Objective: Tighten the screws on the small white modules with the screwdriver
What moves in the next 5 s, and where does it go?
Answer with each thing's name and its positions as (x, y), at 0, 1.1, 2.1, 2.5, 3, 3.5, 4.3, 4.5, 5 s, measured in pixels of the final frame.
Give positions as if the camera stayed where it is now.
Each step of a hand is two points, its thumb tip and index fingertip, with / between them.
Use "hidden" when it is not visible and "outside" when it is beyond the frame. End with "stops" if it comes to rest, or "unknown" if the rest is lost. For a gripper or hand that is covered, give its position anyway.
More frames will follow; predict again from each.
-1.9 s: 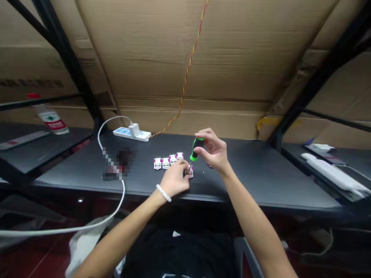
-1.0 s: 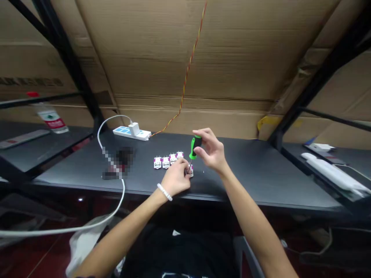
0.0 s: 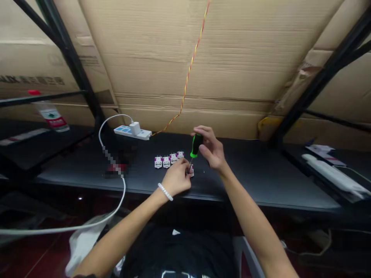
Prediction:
green and black screwdriver: (195, 148) (196, 149) (195, 150) (196, 150) (195, 150) (194, 150) (236, 144) (263, 149) (279, 152)
left hand: (188, 175)/(190, 176) (188, 175)/(190, 176) (188, 175)/(190, 176) (187, 175)/(190, 176) (186, 176)/(190, 176) (186, 176)/(189, 176) (190, 175)/(190, 175) (198, 172)/(199, 175) (198, 170)/(203, 177)
right hand: (199, 147)/(194, 132) (198, 147)/(195, 133) (192, 149)/(192, 134) (197, 147)/(195, 134) (193, 148)/(193, 135) (193, 149)/(191, 136) (241, 146)/(253, 127) (273, 148)/(291, 130) (291, 153)/(315, 135)

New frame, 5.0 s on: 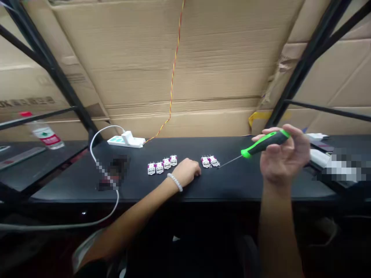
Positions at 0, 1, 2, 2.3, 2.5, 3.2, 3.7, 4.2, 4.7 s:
green and black screwdriver: (259, 147) (257, 149) (255, 149) (248, 150) (236, 152) (202, 156) (200, 156) (199, 156) (197, 156)
left hand: (193, 172)/(199, 178) (187, 175)/(189, 180) (185, 172)/(185, 178) (186, 173)/(186, 179) (188, 174)/(188, 180) (190, 181)/(191, 180) (189, 181)/(189, 180) stops
right hand: (268, 146)/(287, 127) (264, 148)/(282, 128) (259, 149)/(277, 129) (251, 150)/(267, 131) (236, 153)/(248, 134) (202, 156)/(205, 141) (201, 156)/(203, 141) (200, 156)/(201, 140) (200, 156)/(198, 139)

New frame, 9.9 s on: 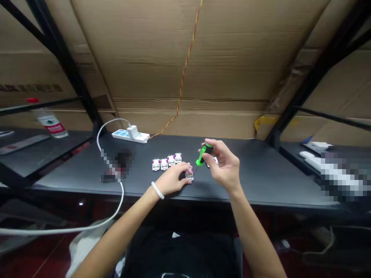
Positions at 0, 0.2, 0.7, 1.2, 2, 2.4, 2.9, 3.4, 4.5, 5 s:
green and black screwdriver: (203, 156) (204, 154) (200, 155) (201, 156) (204, 158) (204, 156) (205, 156) (207, 157) (237, 149) (258, 148)
small white and magenta module: (189, 175) (189, 175) (189, 175) (189, 175) (189, 176) (190, 175) (190, 176) (190, 175) (192, 166) hidden
left hand: (191, 182)/(192, 177) (191, 182)/(192, 177) (191, 181)/(192, 177) (191, 182)/(192, 177) (191, 182)/(192, 177) (191, 182)/(192, 177) (191, 182)/(192, 177) (191, 182)/(192, 177) (192, 172)/(196, 166) (197, 168)/(203, 159)
right hand: (204, 154)/(204, 140) (205, 153)/(204, 139) (205, 154)/(201, 139) (203, 155)/(202, 139) (201, 156)/(202, 142) (211, 150)/(206, 139) (206, 153)/(207, 139) (199, 153)/(206, 141) (241, 146)/(249, 133) (267, 145)/(276, 130)

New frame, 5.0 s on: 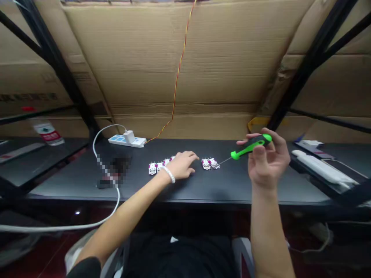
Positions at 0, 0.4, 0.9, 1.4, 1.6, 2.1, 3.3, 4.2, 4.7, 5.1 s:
green and black screwdriver: (247, 149) (254, 148) (248, 150) (250, 149) (250, 148) (250, 148) (251, 150) (203, 169) (205, 172) (206, 171)
small white and magenta module: (206, 164) (206, 165) (187, 178) stops
left hand: (193, 171)/(199, 162) (203, 171)/(202, 172) (189, 175)/(191, 177) (205, 165)/(214, 169) (205, 166)/(213, 171) (201, 165)/(206, 170) (198, 160)/(203, 162) (185, 162)/(188, 164) (183, 166)/(185, 170) (179, 170)/(190, 169)
right hand: (255, 146)/(262, 131) (261, 145)/(270, 131) (253, 146)/(263, 132) (255, 145)/(263, 131) (255, 145)/(263, 131) (254, 144)/(262, 131) (258, 144)/(252, 133) (190, 163)/(188, 167) (189, 169)/(188, 174) (186, 168)/(188, 174)

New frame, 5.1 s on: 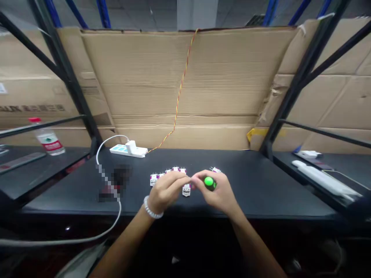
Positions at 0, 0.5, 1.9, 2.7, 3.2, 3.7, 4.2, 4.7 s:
green and black screwdriver: (209, 183) (220, 175) (222, 175) (210, 169) (207, 170) (190, 165) (193, 165) (193, 165)
left hand: (183, 182)/(193, 181) (183, 185)/(186, 189) (183, 189)/(185, 194) (186, 191)/(186, 196) stops
right hand: (189, 180)/(191, 186) (203, 171)/(201, 171) (204, 170)/(203, 171) (210, 166)/(210, 159) (206, 167)/(205, 160) (182, 168)/(184, 153) (185, 166)/(190, 152) (185, 166)/(190, 152)

